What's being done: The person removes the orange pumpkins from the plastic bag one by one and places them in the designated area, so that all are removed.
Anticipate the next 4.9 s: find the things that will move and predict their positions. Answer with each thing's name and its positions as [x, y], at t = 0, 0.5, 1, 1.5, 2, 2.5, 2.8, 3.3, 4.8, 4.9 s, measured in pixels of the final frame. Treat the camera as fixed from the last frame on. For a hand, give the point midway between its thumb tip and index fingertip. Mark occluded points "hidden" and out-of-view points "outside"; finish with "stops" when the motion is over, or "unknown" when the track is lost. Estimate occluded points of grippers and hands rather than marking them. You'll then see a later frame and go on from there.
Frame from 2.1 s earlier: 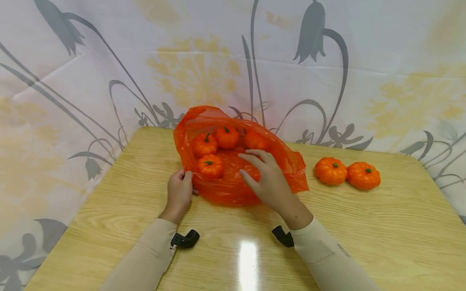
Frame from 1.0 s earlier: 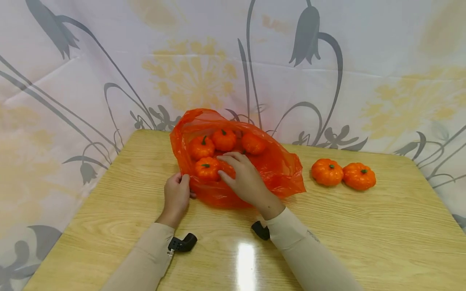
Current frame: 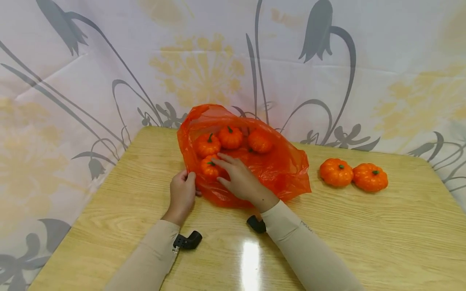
small orange pumpkin: [212, 167] [212, 167] [213, 169] [214, 170] [216, 171] [218, 167] [220, 164] [220, 162] [218, 182] [219, 184]
right hand: [216, 169] [216, 171] [217, 173] [218, 173] [219, 173] [221, 170] [223, 167] [224, 166] [227, 191] [227, 192]

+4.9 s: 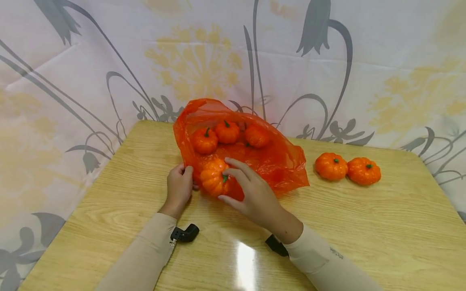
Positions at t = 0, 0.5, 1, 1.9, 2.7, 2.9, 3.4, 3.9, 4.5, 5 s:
small orange pumpkin: [216, 177] [222, 186] [230, 191] [250, 197] [278, 183] [286, 177] [308, 165] [327, 159] [329, 169] [324, 174]
right hand: [224, 185] [230, 194] [238, 200] [257, 205] [285, 191] [293, 185] [313, 170] [330, 164] [330, 177] [324, 178]

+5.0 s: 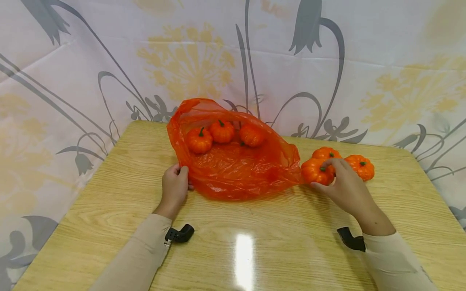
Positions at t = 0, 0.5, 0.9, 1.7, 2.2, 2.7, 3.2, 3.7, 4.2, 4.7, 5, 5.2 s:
right hand: [318, 176] [319, 176] [321, 175] [322, 162] [314, 167] [256, 182] [224, 162] [228, 145] [241, 136] [247, 130] unknown

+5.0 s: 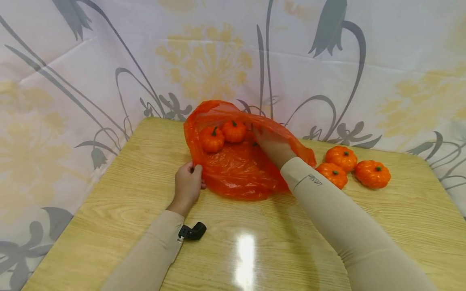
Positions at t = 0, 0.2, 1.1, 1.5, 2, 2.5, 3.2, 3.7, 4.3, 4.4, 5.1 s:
small orange pumpkin: hidden hidden [243, 147] [243, 153] [249, 165] [268, 183] [307, 188] [321, 186] [340, 179] [344, 179] [369, 176]

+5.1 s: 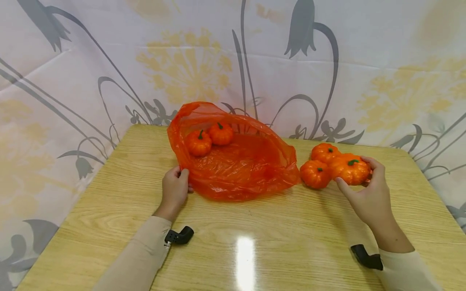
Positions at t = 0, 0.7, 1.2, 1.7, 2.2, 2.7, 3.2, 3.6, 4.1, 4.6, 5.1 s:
small orange pumpkin: [349, 170] [351, 179] [346, 183] [345, 182] stops
right hand: [351, 168] [352, 173] [345, 178] [347, 178] [349, 177] [353, 173] [334, 179] [308, 188] [277, 186] [245, 178] [215, 151]

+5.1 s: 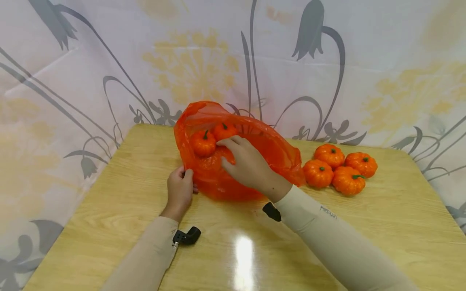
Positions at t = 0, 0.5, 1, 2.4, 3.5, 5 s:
small orange pumpkin: [203, 143] [203, 143] [203, 144] [203, 148] [207, 150] [255, 177]
right hand: [222, 152] [213, 146] [207, 144] [201, 151] [207, 155] [258, 184]

